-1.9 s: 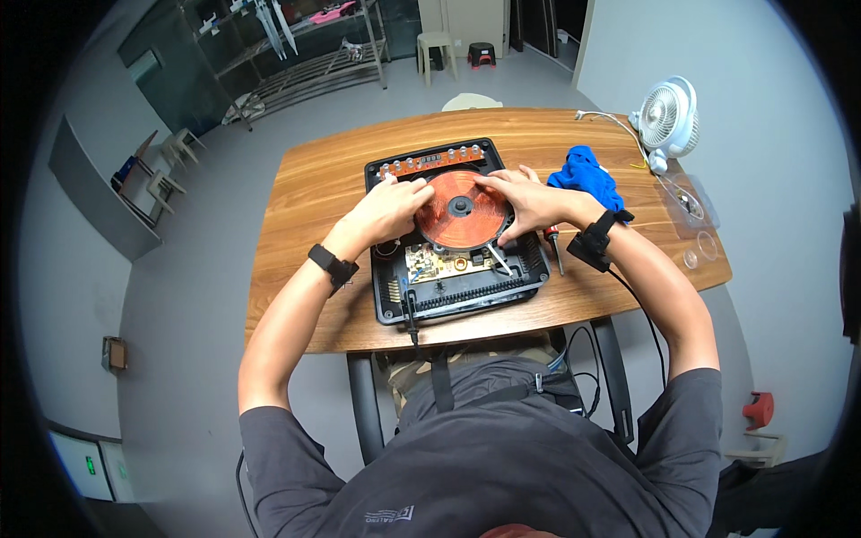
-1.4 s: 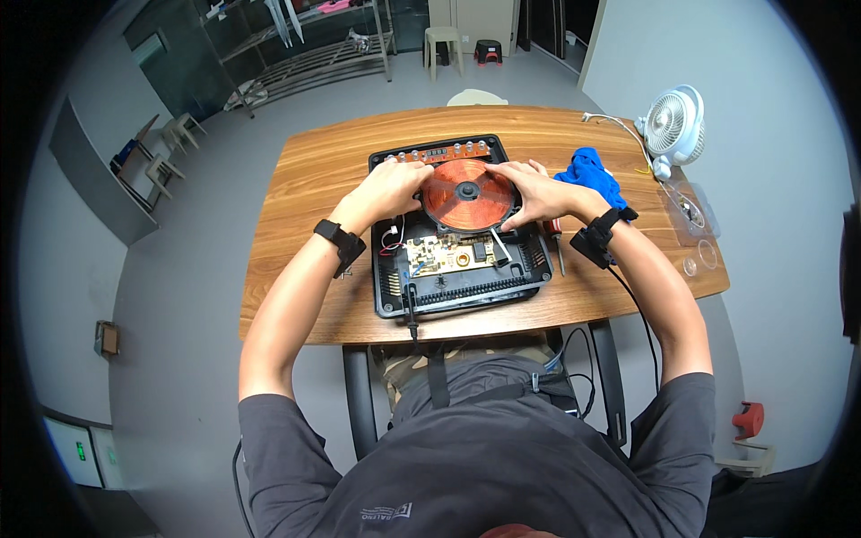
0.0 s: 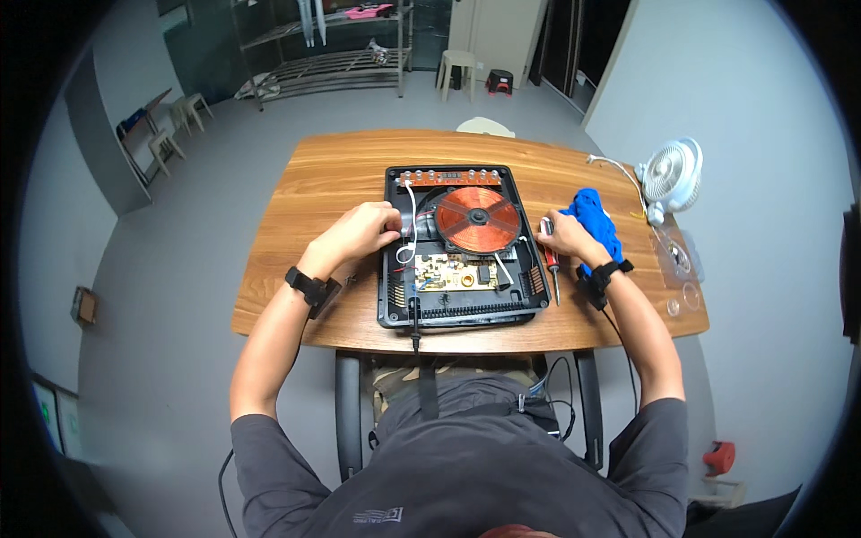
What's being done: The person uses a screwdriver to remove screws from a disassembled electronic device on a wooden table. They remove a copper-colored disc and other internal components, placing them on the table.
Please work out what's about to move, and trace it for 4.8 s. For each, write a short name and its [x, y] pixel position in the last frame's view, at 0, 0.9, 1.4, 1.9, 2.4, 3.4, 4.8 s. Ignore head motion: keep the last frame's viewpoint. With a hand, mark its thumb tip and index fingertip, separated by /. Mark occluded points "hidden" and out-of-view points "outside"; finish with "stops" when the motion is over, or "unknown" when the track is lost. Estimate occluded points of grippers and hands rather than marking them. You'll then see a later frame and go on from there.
red and white screwdriver: [550, 256] [425, 197] [415, 211] [413, 215] [418, 213] [424, 218] [418, 212]
left hand: [396, 235]/[396, 229] [433, 236]/[434, 212] [428, 235]/[429, 222] [427, 235]/[427, 224] [428, 225]/[430, 216] [420, 229]/[419, 218] [421, 235]/[415, 224]
right hand: [537, 234]/[546, 220] [429, 186]/[445, 156] [417, 207]/[427, 178] [411, 212]/[434, 184] [406, 202]/[442, 190] [400, 202]/[427, 190] [401, 206]/[421, 185]

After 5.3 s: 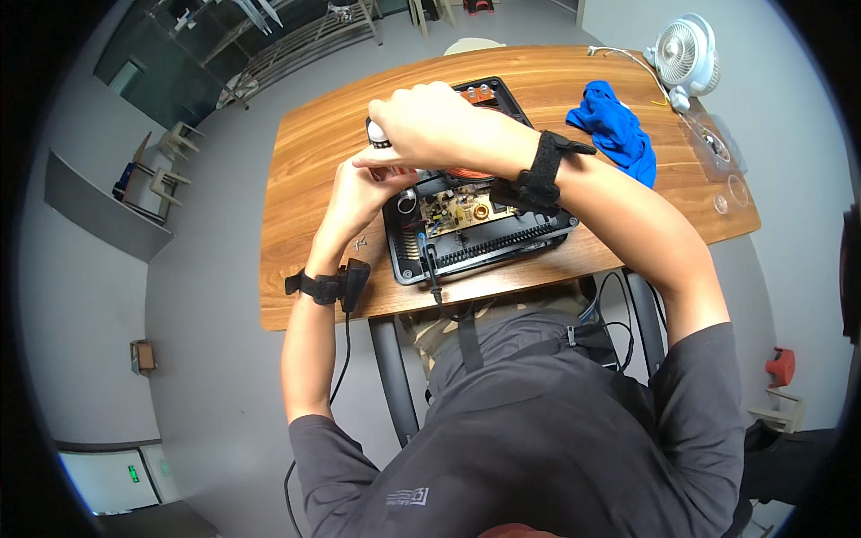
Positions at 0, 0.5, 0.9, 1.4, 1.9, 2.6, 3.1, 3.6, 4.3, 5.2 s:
red and white screwdriver: [385, 151] [384, 155] [392, 148] [386, 151] [387, 148] [388, 147] [395, 128] [379, 112] [400, 127] [422, 167]
left hand: [411, 179]/[407, 171] [414, 184]/[407, 179] [415, 182]/[408, 172] [417, 181]/[410, 172] [414, 177]/[403, 165] [415, 175]/[399, 166] [406, 195]/[406, 177] [386, 181]/[383, 174] [340, 219]/[331, 220] [391, 196]/[389, 188]
right hand: [374, 159]/[395, 124] [381, 156]/[394, 125] [386, 159]/[395, 121] [386, 157]/[396, 116] [382, 157]/[391, 117] [380, 151]/[390, 119] [374, 127]/[390, 93] [357, 104]/[378, 73] [379, 123]/[403, 91] [407, 177]/[428, 134]

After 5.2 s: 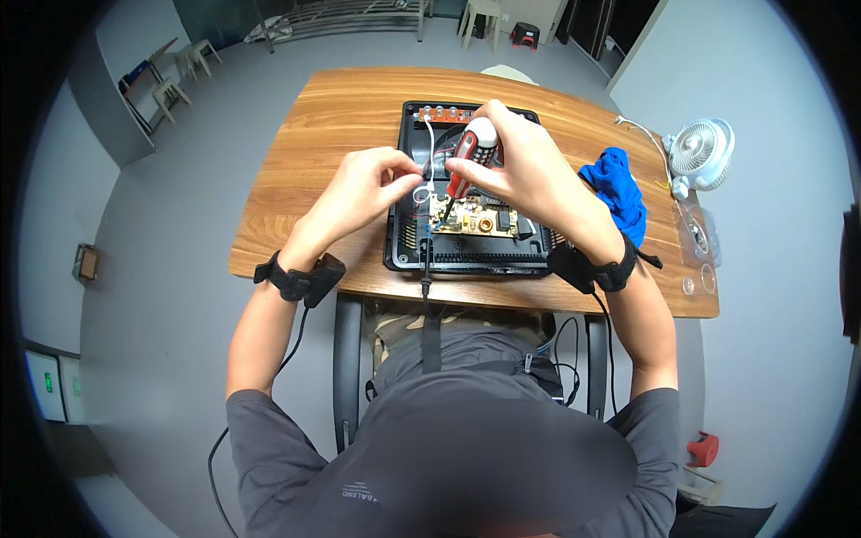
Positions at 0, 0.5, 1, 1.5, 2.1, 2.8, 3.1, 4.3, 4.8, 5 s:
red and white screwdriver: [464, 164] [441, 170] [438, 175] [434, 173] [435, 171] [431, 168] [423, 169] [418, 160] [408, 158] [407, 160]
left hand: [414, 180]/[414, 173] [438, 204]/[437, 184] [437, 204]/[435, 186] [435, 204]/[430, 186] [436, 203]/[425, 190] [420, 193]/[423, 187] [412, 197]/[415, 193] [426, 192]/[422, 186] [425, 186]/[420, 172] [422, 194]/[417, 177]
right hand: [449, 168]/[480, 138] [432, 184]/[451, 150] [430, 188]/[446, 155] [425, 189]/[443, 152] [424, 188]/[444, 150] [416, 177]/[442, 147] [411, 175]/[438, 147] [409, 162]/[428, 147] [407, 166]/[426, 147] [406, 170]/[424, 148]

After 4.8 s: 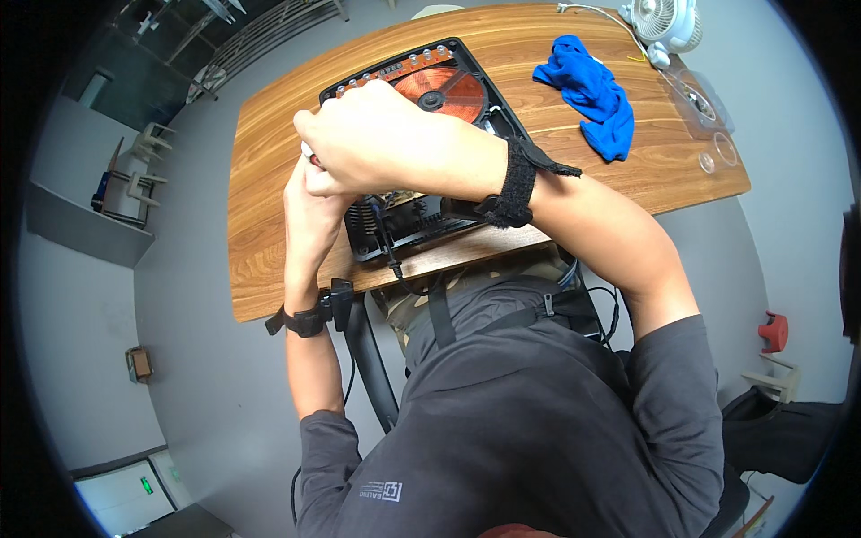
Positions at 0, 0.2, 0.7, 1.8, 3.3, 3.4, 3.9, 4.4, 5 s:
red and white screwdriver: [313, 157] [312, 160] [316, 156] [330, 152] [333, 149] [337, 148] [331, 143] [318, 118] [342, 79]
left hand: [355, 170]/[345, 158] [356, 178]/[346, 164] [358, 172]/[346, 161] [368, 184]/[357, 166] [367, 181]/[360, 166] [364, 180]/[356, 166] [365, 180]/[357, 161] [356, 197]/[355, 179] [294, 202]/[289, 204]
right hand: [314, 166]/[328, 136] [315, 171]/[326, 138] [313, 162]/[323, 135] [334, 161]/[337, 120] [336, 164]/[332, 120] [337, 161]/[333, 116] [331, 159]/[332, 121] [303, 123]/[316, 74] [350, 65]/[375, 30]

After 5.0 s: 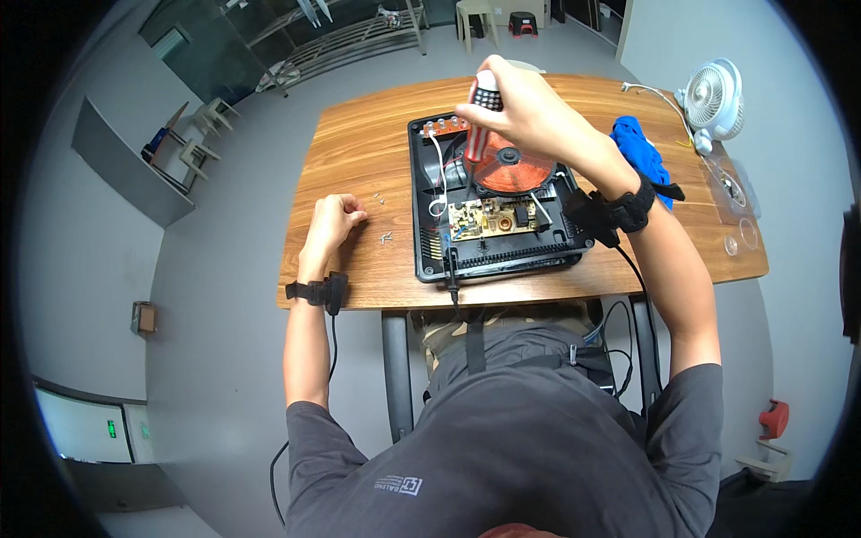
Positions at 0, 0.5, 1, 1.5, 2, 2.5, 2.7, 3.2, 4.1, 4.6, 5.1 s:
copper coil disc: [510, 159] [510, 159] [510, 159] [510, 159] [510, 159] [504, 158] [505, 157] [507, 155] [544, 150] [554, 141] [549, 140]
red and white screwdriver: [479, 129] [559, 129] [622, 175] [607, 190] [598, 184] stops
left hand: [362, 214]/[357, 215] [356, 211]/[353, 210] [357, 211]/[354, 209] [389, 196]/[385, 197] [438, 161]/[434, 166] [466, 157]/[458, 156] [465, 159]/[458, 157] [457, 147]/[461, 147] [478, 143]/[482, 137] [473, 230]/[470, 195] [467, 241]/[479, 199]
right hand: [458, 110]/[481, 85] [548, 96]/[570, 87] [614, 144]/[625, 138] [591, 174]/[611, 168] [571, 137]/[585, 136] [534, 151]/[547, 144] [525, 151]/[544, 150] [525, 145]/[547, 150] [578, 129]/[581, 139] [588, 125]/[590, 136] [586, 122]/[588, 133]

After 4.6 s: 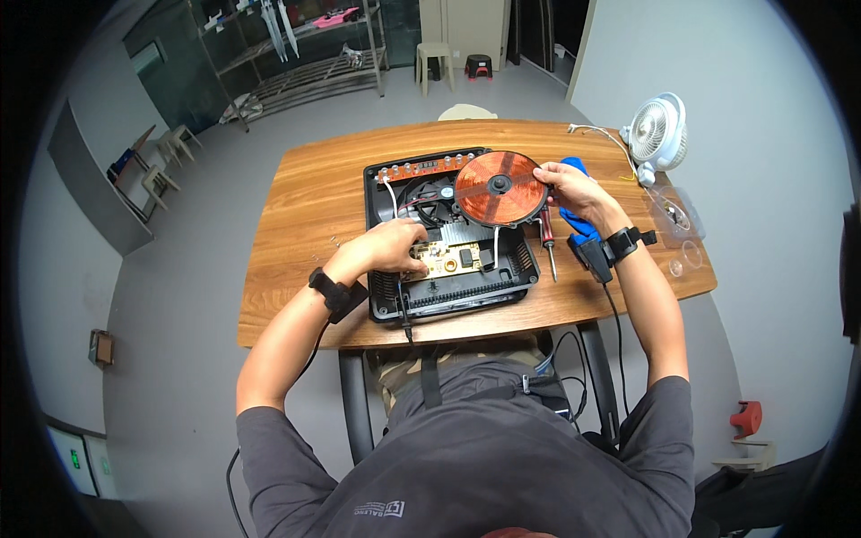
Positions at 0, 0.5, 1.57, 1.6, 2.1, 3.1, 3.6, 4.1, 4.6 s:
copper coil disc: [500, 186] [496, 185] [404, 163] [397, 163] [327, 182] [303, 241] [305, 247] stops
yellow circuit board with heat sink: [447, 258] [446, 259] [365, 255] [359, 255] [297, 271] [310, 307] stops
left hand: [425, 271]/[422, 238] [420, 281]/[430, 241] [339, 280]/[345, 237] [334, 281]/[339, 238] [284, 299]/[289, 257] [280, 321]/[298, 289] stops
right hand: [535, 169]/[536, 178] [532, 166]/[534, 176] [455, 132]/[455, 147] [447, 133]/[448, 148] [361, 156]/[367, 164] [326, 214]/[327, 220] [327, 222]/[330, 231] [333, 233]/[346, 236] [335, 232]/[347, 227]

